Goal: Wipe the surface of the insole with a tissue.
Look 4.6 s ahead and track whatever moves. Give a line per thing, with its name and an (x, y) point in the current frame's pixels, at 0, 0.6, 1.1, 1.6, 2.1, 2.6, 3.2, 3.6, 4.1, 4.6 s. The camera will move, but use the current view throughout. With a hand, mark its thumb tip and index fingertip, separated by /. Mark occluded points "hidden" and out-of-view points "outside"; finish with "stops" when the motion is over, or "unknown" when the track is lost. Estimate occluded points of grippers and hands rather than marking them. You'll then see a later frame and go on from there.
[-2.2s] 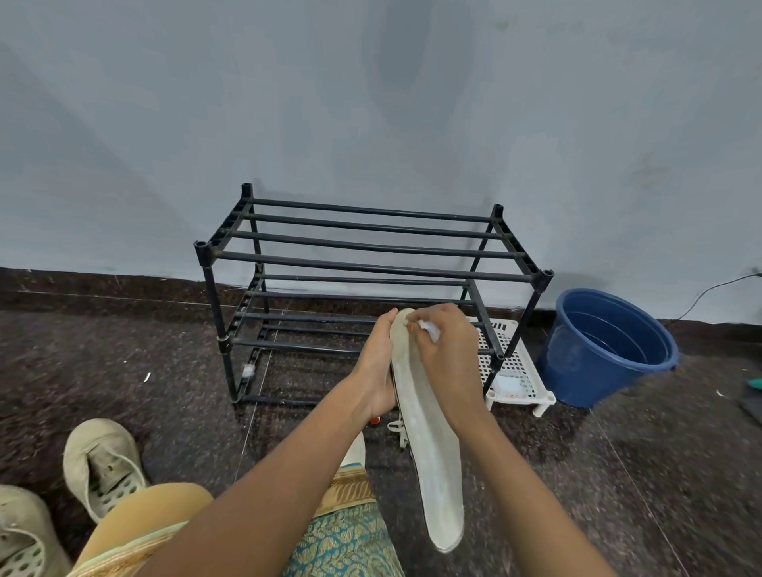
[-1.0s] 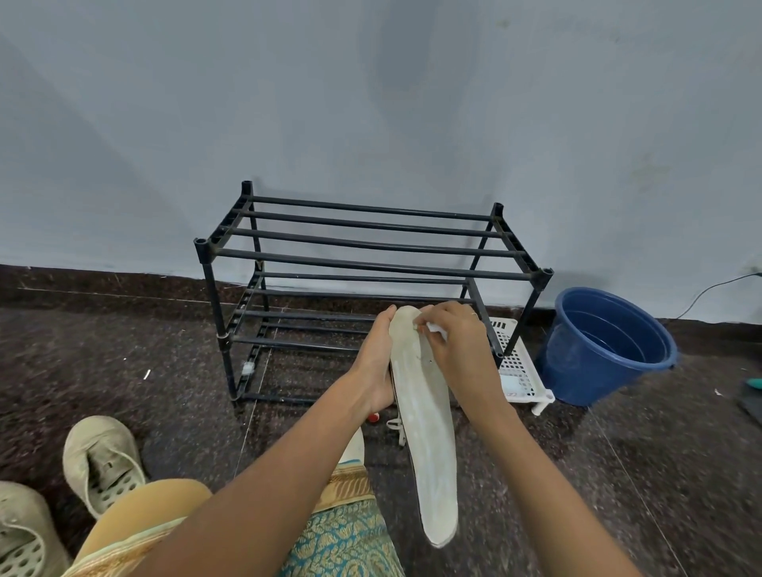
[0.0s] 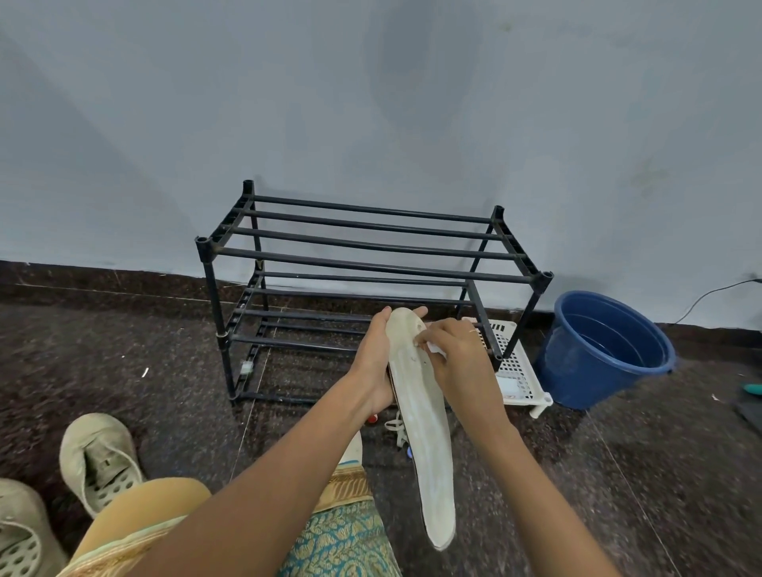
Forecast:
small wad of white tissue: (433, 347) (415, 358) (421, 351) (417, 349) (415, 351) (410, 358) (412, 368) (411, 368) (413, 378) (418, 382)
right hand: (430, 355)/(420, 345) (401, 355)/(390, 346) (409, 348)/(398, 340) (406, 343)/(395, 334) (400, 345)/(391, 337) (390, 351)/(383, 344) (391, 360)/(381, 356) (390, 361)/(382, 358) (393, 372)/(384, 368) (397, 374)/(385, 371)

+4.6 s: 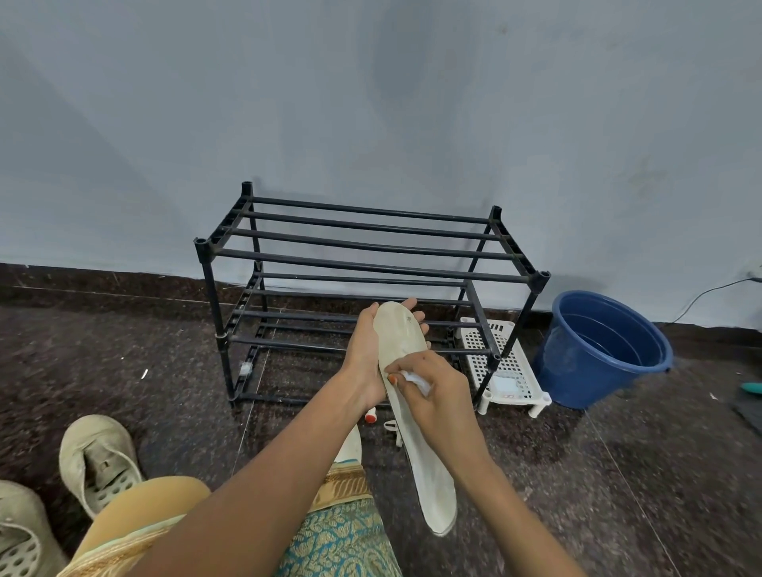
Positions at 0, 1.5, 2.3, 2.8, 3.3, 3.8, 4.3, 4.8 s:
small wad of white tissue: (416, 381) (421, 349) (419, 341) (422, 326) (414, 352) (420, 371) (422, 352) (430, 350)
left hand: (381, 306)/(419, 305) (381, 306)/(423, 306) (383, 307)/(425, 309) (390, 308)/(424, 324) (384, 307)/(427, 312) stops
right hand: (395, 374)/(383, 370) (412, 349)/(402, 341) (414, 344)/(401, 334) (412, 320)/(401, 312) (398, 347)/(386, 338) (400, 363)/(388, 358) (413, 352)/(403, 342) (424, 356)/(414, 344)

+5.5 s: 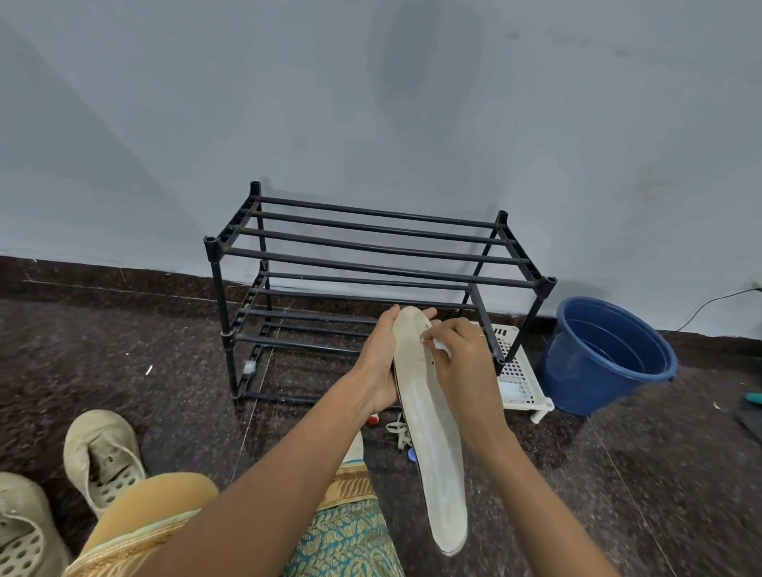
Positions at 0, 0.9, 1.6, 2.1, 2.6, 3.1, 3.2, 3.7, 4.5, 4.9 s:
off-white shoe insole: (430, 428) (427, 427) (427, 421) (426, 394) (412, 380) stops
small wad of white tissue: (439, 345) (440, 361) (446, 371) (459, 343) (431, 331) (418, 339) (416, 344) (427, 347) (431, 337) (419, 352)
left hand: (396, 311)/(437, 315) (392, 312)/(431, 315) (389, 308)/(429, 312) (379, 289)/(437, 312) (369, 289)/(433, 310) (363, 291)/(427, 308) (362, 292)/(427, 308) (365, 293)/(428, 312) (381, 297)/(430, 320) (374, 296)/(434, 322)
right hand: (432, 347)/(424, 337) (436, 367)/(425, 355) (433, 367)/(424, 359) (437, 335)/(432, 326) (418, 324)/(413, 315) (409, 338)/(401, 327) (408, 341)/(398, 331) (421, 354)/(418, 341) (424, 338)/(413, 326) (410, 350)/(395, 338)

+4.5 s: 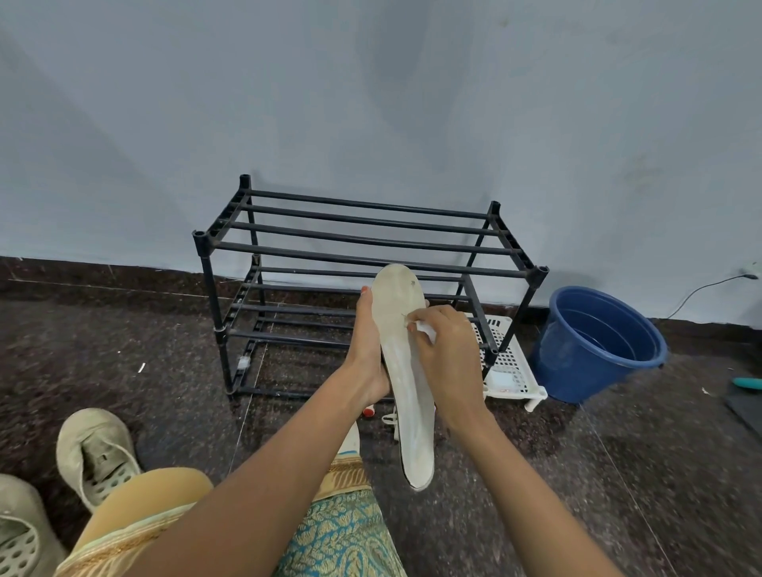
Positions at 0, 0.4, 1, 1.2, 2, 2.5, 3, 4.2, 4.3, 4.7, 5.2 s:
small wad of white tissue: (424, 328) (413, 343) (413, 340) (407, 347) (406, 354) (406, 364) (403, 358) (412, 355) (407, 359) (411, 345) (413, 339)
right hand: (418, 329)/(406, 317) (404, 341)/(388, 329) (404, 340)/(389, 328) (397, 344)/(381, 332) (389, 345)/(377, 337) (383, 357)/(375, 352) (383, 354)/(372, 346) (400, 351)/(386, 343) (394, 355)/(377, 347) (402, 342)/(388, 333) (402, 335)/(389, 328)

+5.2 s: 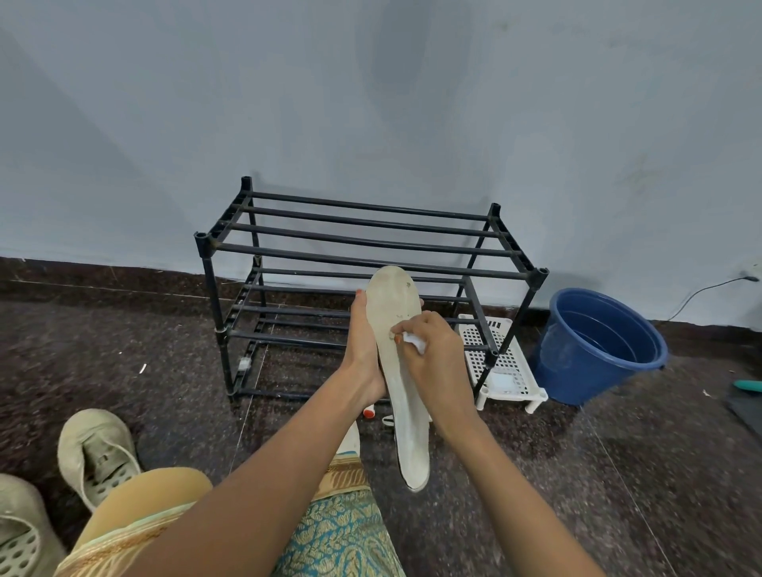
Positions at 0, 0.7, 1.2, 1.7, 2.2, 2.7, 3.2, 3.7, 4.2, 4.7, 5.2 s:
off-white shoe insole: (399, 376) (403, 373) (407, 378) (405, 377) (406, 378) (401, 376) (398, 374) (396, 374) (394, 372) (390, 366) (387, 365)
small wad of white tissue: (413, 340) (416, 335) (429, 343) (437, 356) (436, 356) (428, 359) (424, 359) (422, 360) (416, 366) (410, 379) (410, 383)
left hand: (366, 292)/(417, 311) (369, 292)/(415, 312) (373, 293)/(425, 315) (367, 291)/(421, 308) (366, 292)/(423, 310) (372, 290)/(425, 309) (364, 288)/(421, 306) (360, 290)/(419, 305) (361, 289)/(415, 302) (351, 290)/(409, 300) (349, 292)/(408, 302)
right hand: (401, 336)/(389, 330) (410, 334)/(402, 325) (419, 340)/(411, 333) (426, 355)/(413, 345) (423, 351)/(412, 340) (413, 349)/(404, 341) (411, 350)/(400, 340) (407, 352)/(398, 344) (399, 357)/(387, 352) (389, 369)/(380, 361) (387, 374)/(378, 366)

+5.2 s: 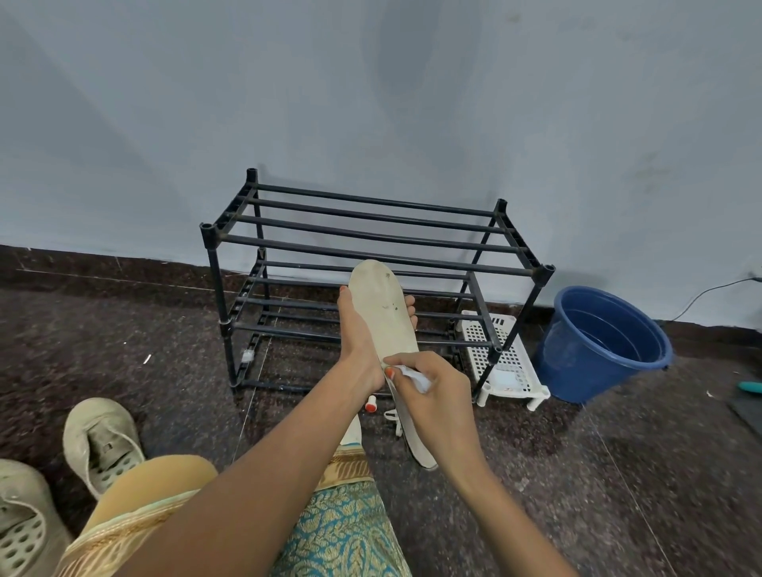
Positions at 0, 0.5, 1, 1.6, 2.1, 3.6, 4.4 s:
off-white shoe insole: (392, 359) (400, 366) (416, 352) (407, 335) (400, 335) (387, 331) (388, 329)
small wad of white tissue: (414, 377) (431, 353) (451, 327) (440, 320) (432, 333) (414, 344) (409, 352)
left hand: (354, 285)/(414, 296) (362, 281)/(424, 300) (350, 275)/(434, 302) (382, 272)/(440, 299) (368, 278)/(428, 295) (355, 281)/(416, 289) (354, 280)/(417, 289)
right hand: (391, 368)/(383, 359) (411, 345)/(401, 339) (427, 318)/(425, 313) (420, 312)/(416, 305) (420, 329)/(411, 320) (402, 335)/(387, 326) (392, 342)/(381, 335)

